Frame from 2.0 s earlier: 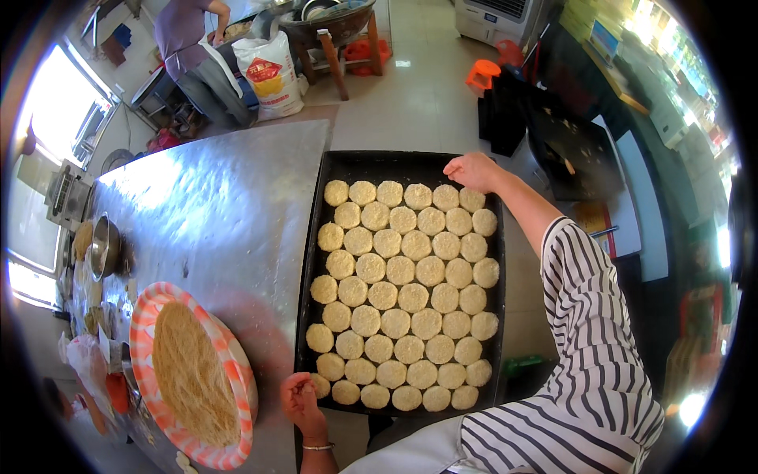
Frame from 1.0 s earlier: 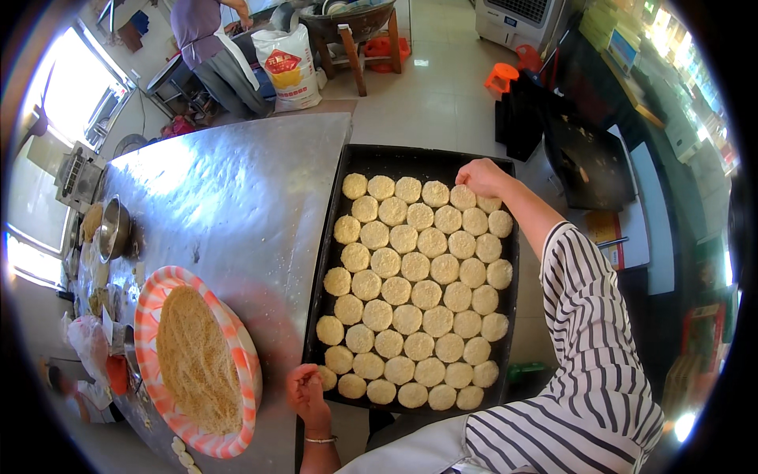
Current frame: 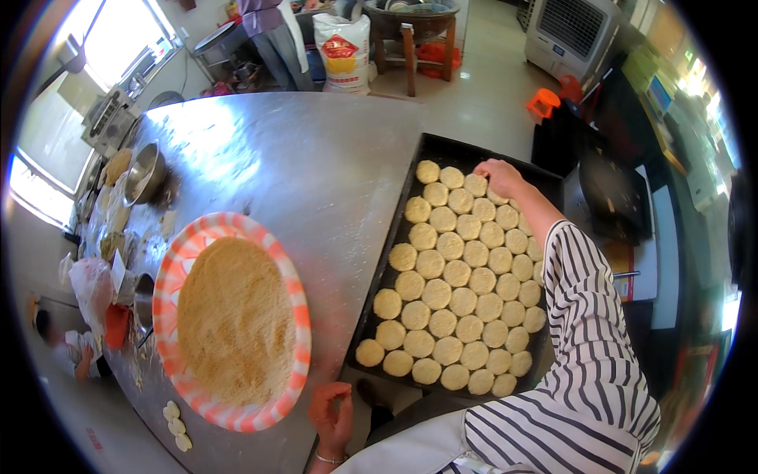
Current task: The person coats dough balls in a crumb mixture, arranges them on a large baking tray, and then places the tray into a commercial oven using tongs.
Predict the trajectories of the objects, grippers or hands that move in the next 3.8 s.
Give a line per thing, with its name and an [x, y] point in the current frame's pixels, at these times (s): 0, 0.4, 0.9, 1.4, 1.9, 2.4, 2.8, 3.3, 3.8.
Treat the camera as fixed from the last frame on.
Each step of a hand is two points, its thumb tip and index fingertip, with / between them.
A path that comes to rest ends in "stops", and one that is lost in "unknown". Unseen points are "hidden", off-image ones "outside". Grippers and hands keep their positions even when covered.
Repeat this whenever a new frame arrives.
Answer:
round dough ball: [184, 442] [184, 442] [184, 442] [189, 440] [182, 449] [197, 348] [224, 343] [204, 339] [168, 353]
round dough ball: hidden [184, 390] [184, 390] [194, 392] [228, 434] [259, 322] [273, 337] [271, 321] [251, 308]
left hand: [347, 399]/[345, 391] [300, 440]/[297, 434] [209, 464]/[207, 460] [191, 440]/[190, 440] [186, 451]/[185, 447] [213, 358]/[201, 346] [238, 347]/[226, 334] [216, 339]/[212, 331] [195, 361]/[178, 332]
right hand: [490, 177]/[476, 173] [495, 145]/[488, 128] [185, 409]/[173, 404] [187, 402]/[188, 393] [216, 442]/[214, 429] [264, 347]/[252, 333] [273, 351]/[267, 343] [263, 338]/[267, 325] [235, 315]/[238, 308]

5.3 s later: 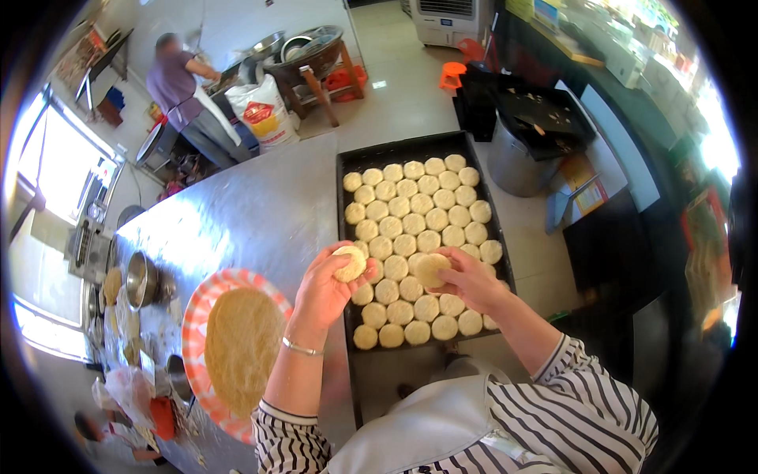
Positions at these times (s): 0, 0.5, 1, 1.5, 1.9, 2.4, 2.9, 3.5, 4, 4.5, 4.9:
round dough ball: [348, 263] [440, 151] [454, 151] [457, 146] stops
round dough ball: [431, 270] [521, 262] [531, 263] [516, 219] [465, 167] [437, 149] stops
left hand: [341, 254]/[353, 246] [439, 150]/[431, 149] [449, 150]/[441, 148] [437, 143]/[435, 141] [454, 170]/[452, 169] [427, 150]/[421, 150] [420, 155]/[420, 152] [435, 233]/[434, 221] [311, 464]/[309, 458] outside outside
right hand: [439, 273]/[431, 258] [526, 269]/[520, 257] [535, 269]/[530, 261] [522, 226]/[521, 218] [477, 179]/[479, 168] [474, 215]/[473, 201] [474, 216]/[473, 204] [481, 205]/[479, 198] [289, 407]/[273, 400] [236, 460]/[229, 453] [241, 468]/[239, 459]

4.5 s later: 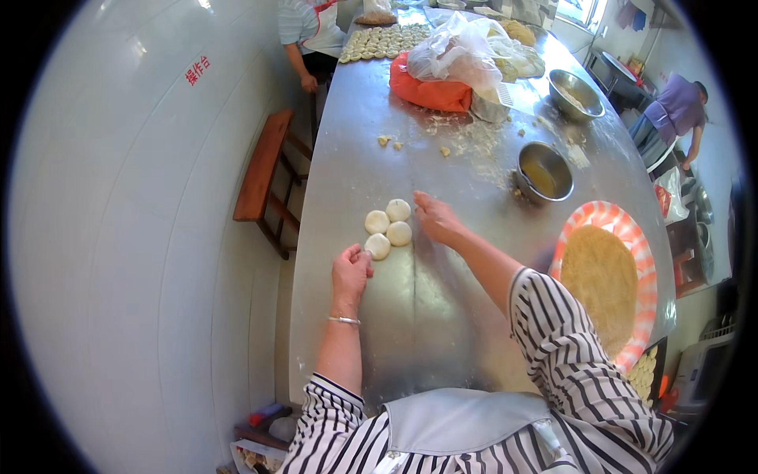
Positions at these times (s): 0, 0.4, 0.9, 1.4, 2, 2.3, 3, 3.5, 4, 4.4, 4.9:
round dough ball: [377, 246] [386, 255] [551, 253] [595, 268] [592, 261] [600, 258] [605, 297] [639, 358] [647, 387] [647, 382] [641, 386]
round dough ball: [398, 210] [417, 216] [621, 294] [603, 288] [604, 291] [626, 300] [624, 326] [637, 392] [616, 431] [599, 449] [599, 451]
left hand: [369, 252]/[361, 247] [381, 262]/[367, 254] [533, 256]/[535, 239] [577, 275]/[590, 262] [590, 258]/[585, 258] [592, 265]/[594, 246] [599, 272]/[608, 283] [645, 333]/[645, 353] [657, 374]/[649, 386] [650, 382]/[650, 378] [644, 383]/[647, 376]
right hand: [413, 210]/[414, 195] [412, 224]/[418, 217] [607, 300]/[615, 289] [595, 295]/[601, 285] [597, 296]/[601, 289] [630, 301]/[620, 291] [622, 330]/[621, 311] [631, 396]/[636, 380] [608, 435]/[612, 427] [594, 452]/[596, 445] [595, 454]/[595, 448]

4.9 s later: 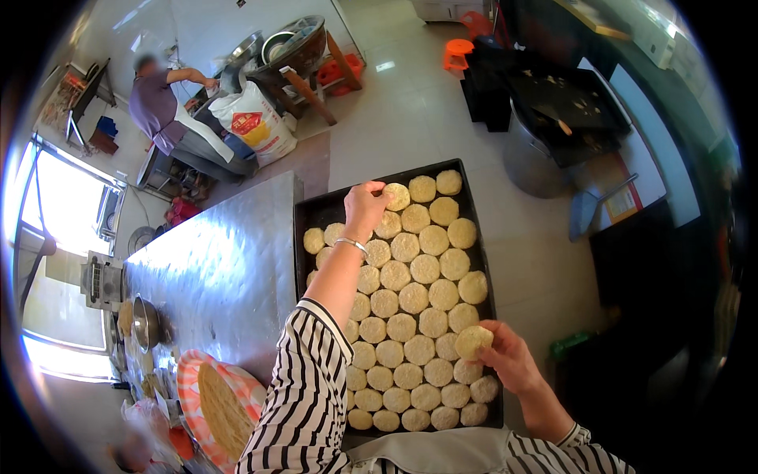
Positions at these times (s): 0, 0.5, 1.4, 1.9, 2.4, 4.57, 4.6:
round dough ball: [474, 344] [444, 296] [371, 246] [365, 204] [365, 205] hidden hidden
left hand: [388, 196]/[380, 188] [388, 265]/[400, 258] [366, 243]/[360, 234] [363, 199]/[357, 198] [357, 207]/[349, 199] outside outside
right hand: [478, 350]/[476, 332] [457, 298]/[458, 273] [416, 275]/[417, 244] [476, 312]/[473, 297] [470, 315]/[467, 307] outside outside

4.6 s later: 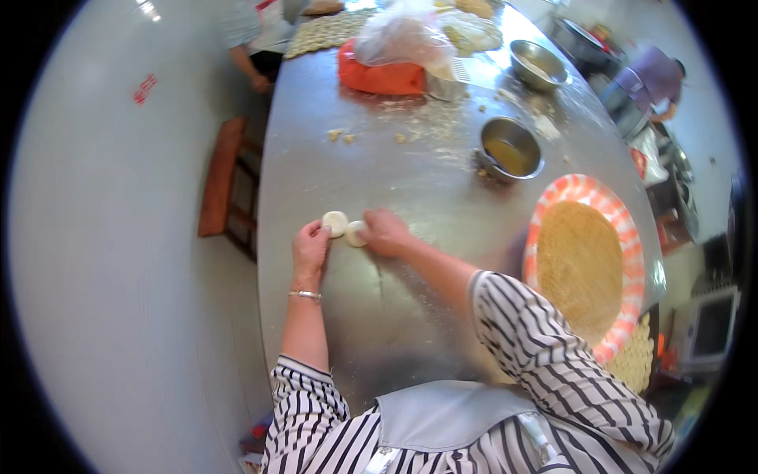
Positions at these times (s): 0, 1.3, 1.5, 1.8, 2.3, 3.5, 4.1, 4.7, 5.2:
round dough ball: [334, 224] [560, 253] [562, 255] [581, 235] [584, 242] [629, 356] [647, 321] [639, 321] [653, 336]
round dough ball: [356, 233] [571, 277] [568, 284] [595, 273] [591, 248] [621, 371] [595, 425] [592, 424] [600, 414]
left hand: [333, 227]/[327, 220] [550, 269]/[562, 251] [555, 264]/[562, 246] [581, 232]/[584, 228] [583, 266]/[585, 232] [640, 338]/[637, 355] [650, 325]/[648, 317] [642, 324]/[640, 316] [659, 320]/[657, 319]
right hand: [363, 233]/[369, 222] [571, 290]/[578, 279] [566, 296]/[575, 283] [605, 274]/[599, 269] [605, 259]/[591, 246] [624, 378]/[627, 370] [598, 429]/[599, 423] [595, 426]/[596, 421] [604, 417]/[606, 414]

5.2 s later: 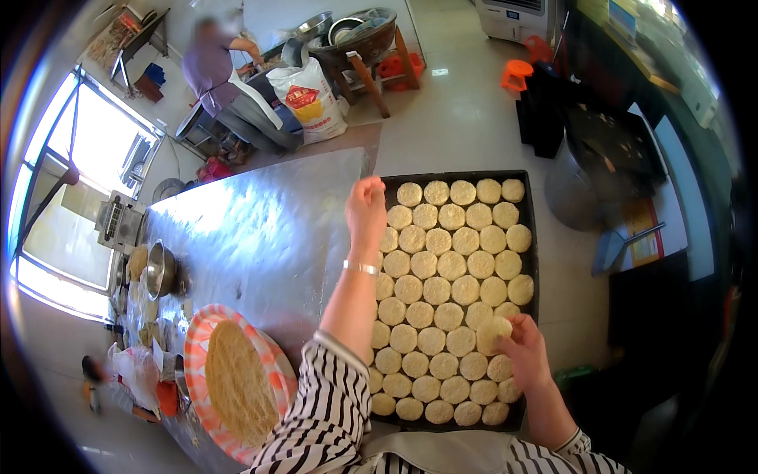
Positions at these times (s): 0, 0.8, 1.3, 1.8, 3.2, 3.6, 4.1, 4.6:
round dough ball: [494, 335] [378, 193] [387, 193] [387, 194] [388, 196] [388, 196] hidden hidden
left hand: [382, 190]/[384, 187] [382, 192]/[371, 186] [384, 189]/[378, 189] [373, 189]/[373, 184] [377, 214]/[374, 200] [366, 405]/[369, 395] [291, 473]/outside outside/[254, 463]
right hand: [499, 336]/[503, 321] [527, 319]/[530, 304] [527, 321]/[526, 309] [526, 320]/[525, 309] [524, 318]/[525, 310] [524, 317]/[529, 299] [317, 473]/[319, 471] outside/[252, 468]

